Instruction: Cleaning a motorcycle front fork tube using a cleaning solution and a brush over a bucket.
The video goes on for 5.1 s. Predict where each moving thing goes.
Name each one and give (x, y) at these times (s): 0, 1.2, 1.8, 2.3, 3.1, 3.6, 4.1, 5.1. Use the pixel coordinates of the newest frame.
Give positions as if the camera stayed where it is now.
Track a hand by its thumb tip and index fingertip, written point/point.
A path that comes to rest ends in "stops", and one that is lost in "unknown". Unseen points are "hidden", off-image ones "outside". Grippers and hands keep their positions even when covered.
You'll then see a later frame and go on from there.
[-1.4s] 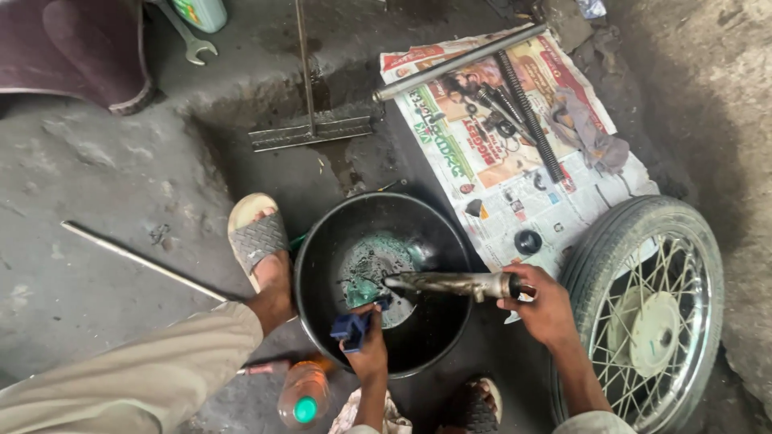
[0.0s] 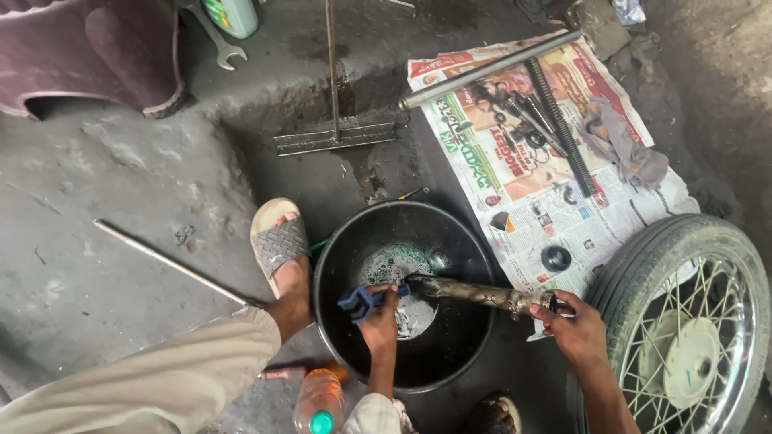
blue chain cleaning brush: (374, 299) (378, 303) (382, 322) (381, 290) (407, 352) (390, 295) (389, 268) (381, 286)
left hand: (400, 290)/(393, 289) (400, 300)/(411, 295) (404, 315)/(400, 310) (405, 279)/(400, 277) (416, 344)/(404, 337) (416, 287)/(410, 284) (412, 271)/(404, 266) (387, 287)/(395, 281)
right hand: (534, 308)/(551, 293) (532, 307)/(550, 296) (541, 307)/(549, 304) (547, 308)/(549, 306) (550, 312)/(554, 308) (547, 309)/(555, 308) (542, 310)/(549, 309) (548, 316)/(553, 313)

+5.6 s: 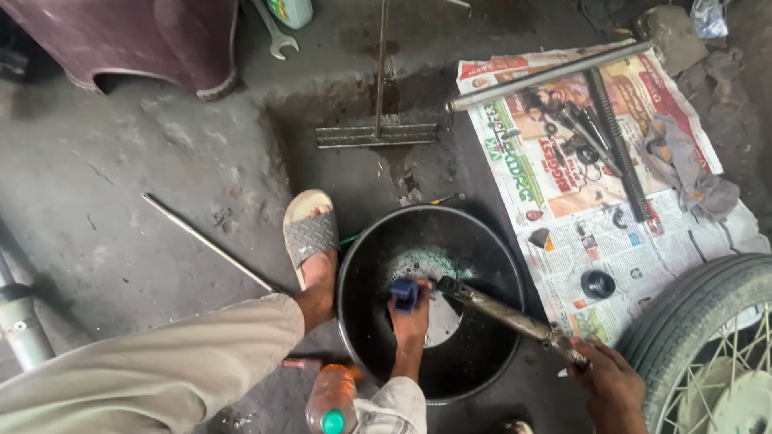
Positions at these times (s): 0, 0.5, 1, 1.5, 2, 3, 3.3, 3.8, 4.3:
blue chain cleaning brush: (407, 293) (410, 293) (408, 283) (423, 334) (392, 317) (410, 292) (407, 298) (429, 322) (418, 304)
metal outer fork tube: (513, 319) (517, 312) (509, 307) (494, 288) (508, 316) (517, 319) stops
left hand: (435, 289)/(430, 285) (434, 287)/(431, 284) (439, 293)/(436, 285) (425, 329)/(421, 320) (422, 303)/(415, 306) (446, 295)/(445, 290) (429, 301)/(435, 292) (441, 312)/(450, 302) (452, 299)/(449, 298)
right hand: (578, 361)/(581, 347) (581, 345)/(583, 337) (571, 337)/(577, 335) (546, 300)/(552, 299) (557, 339)/(570, 323) (580, 349)/(576, 340) (585, 364)/(575, 339) (577, 348)/(575, 338) (585, 344)/(577, 332)

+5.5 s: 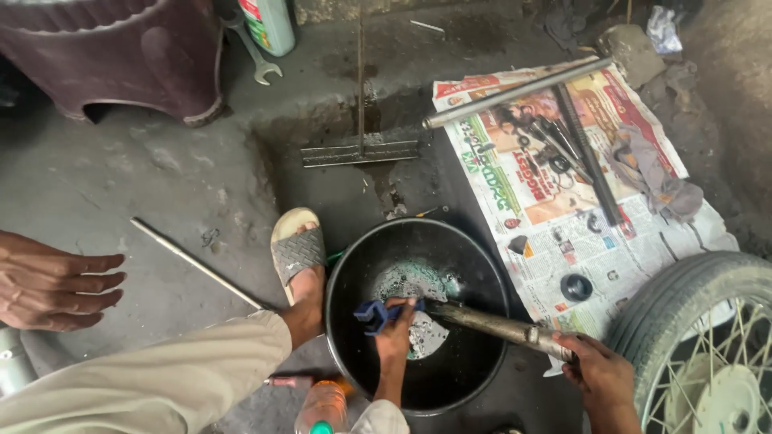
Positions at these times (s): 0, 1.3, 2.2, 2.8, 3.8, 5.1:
blue chain cleaning brush: (386, 313) (388, 329) (397, 331) (389, 342) (396, 329) (389, 319)
left hand: (419, 303)/(415, 305) (417, 319)/(417, 320) (420, 314)/(418, 315) (419, 330)/(415, 330) (428, 320)/(423, 320) (418, 298)/(413, 300)
right hand: (559, 335)/(565, 337) (557, 336)/(566, 344) (562, 339)/(566, 345) (560, 350)/(567, 336) (559, 353)/(569, 339) (564, 317)/(562, 334)

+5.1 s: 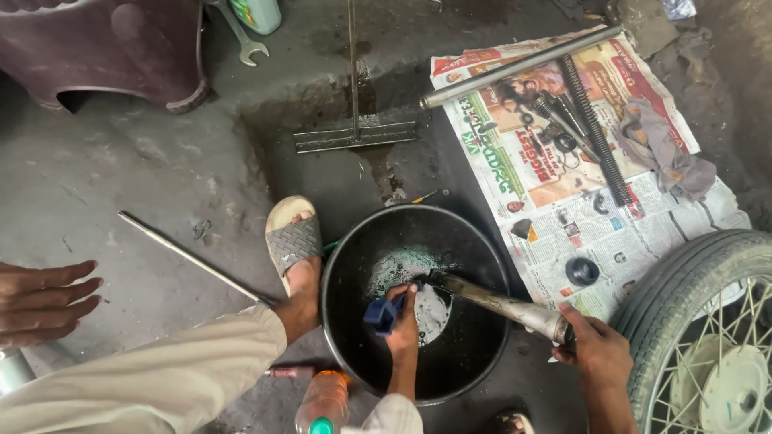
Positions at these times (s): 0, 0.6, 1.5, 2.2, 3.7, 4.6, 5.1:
blue chain cleaning brush: (387, 312) (394, 307) (382, 334) (397, 274) (407, 330) (397, 338) (416, 330)
left hand: (416, 290)/(411, 292) (420, 288)/(417, 287) (413, 331)/(400, 327) (420, 276)/(416, 273) (440, 326)/(439, 323) (423, 324)/(420, 318) (447, 322)/(444, 317)
right hand: (566, 307)/(565, 323) (573, 319)/(568, 325) (547, 340)/(555, 328) (559, 339)/(558, 339) (547, 346)/(559, 318) (545, 321)/(556, 310) (536, 326)/(551, 300)

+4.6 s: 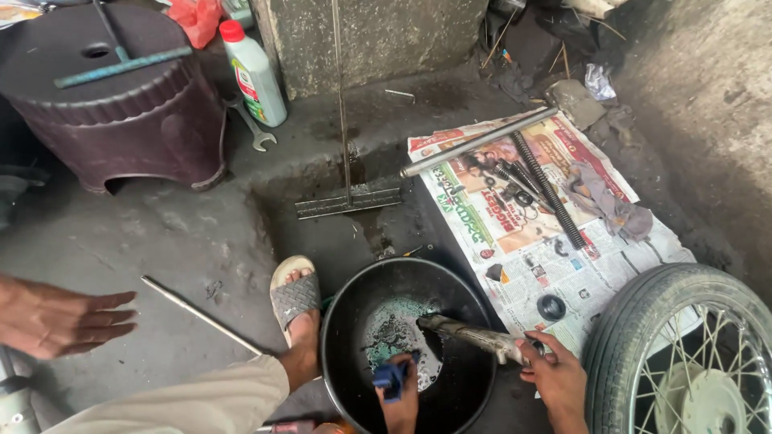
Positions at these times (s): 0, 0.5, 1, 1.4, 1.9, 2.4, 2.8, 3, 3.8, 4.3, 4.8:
blue chain cleaning brush: (393, 375) (408, 359) (431, 334) (387, 385) (419, 361) (392, 352) (394, 353) (387, 389) (431, 348) (399, 385) (378, 365)
left hand: (416, 359)/(413, 354) (435, 350)/(432, 345) (456, 333)/(457, 331) (405, 378)/(402, 375) (457, 350)/(456, 346) (432, 346)/(430, 342) (431, 349)/(429, 345) (406, 382)/(403, 372) (468, 341)/(464, 338) (417, 388)/(415, 383) (408, 361)/(406, 357)
right hand: (520, 344)/(531, 335) (511, 346)/(522, 323) (511, 347)/(520, 327) (515, 335)/(530, 327) (519, 336)/(531, 325) (515, 338)/(529, 326) (515, 338)/(526, 326) (518, 335)/(524, 328) (516, 331)/(528, 337) (512, 330)/(522, 331) (483, 343)/(502, 321)

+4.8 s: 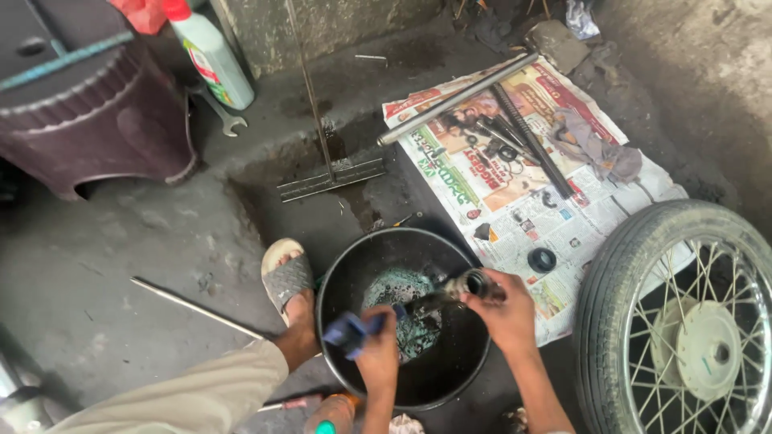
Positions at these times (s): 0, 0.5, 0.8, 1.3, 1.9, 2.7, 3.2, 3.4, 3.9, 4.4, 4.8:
blue chain cleaning brush: (365, 327) (442, 278) (470, 288) (447, 260) (452, 256) (473, 268) (479, 248) (397, 266) (381, 340) (385, 320) (403, 267)
metal outer fork tube: (456, 289) (463, 282) (467, 285) (472, 289) (478, 283) (468, 285) (462, 287) (460, 287) (448, 278) (451, 280) (461, 276)
left hand: (395, 320)/(392, 317) (463, 287)/(465, 272) (463, 299)/(473, 279) (474, 279)/(472, 268) (474, 271)/(469, 265) (475, 276)/(467, 264) (472, 267)/(466, 261) (434, 262)/(433, 260) (406, 328)/(404, 326) (403, 322)/(400, 326) (441, 265)/(440, 261)
right hand: (466, 296)/(485, 273) (454, 293)/(470, 271) (458, 291)/(472, 272) (456, 292)/(476, 272) (458, 285)/(475, 274) (458, 285)/(472, 268) (451, 288)/(463, 279) (448, 290)/(469, 273) (448, 282)/(470, 266) stops

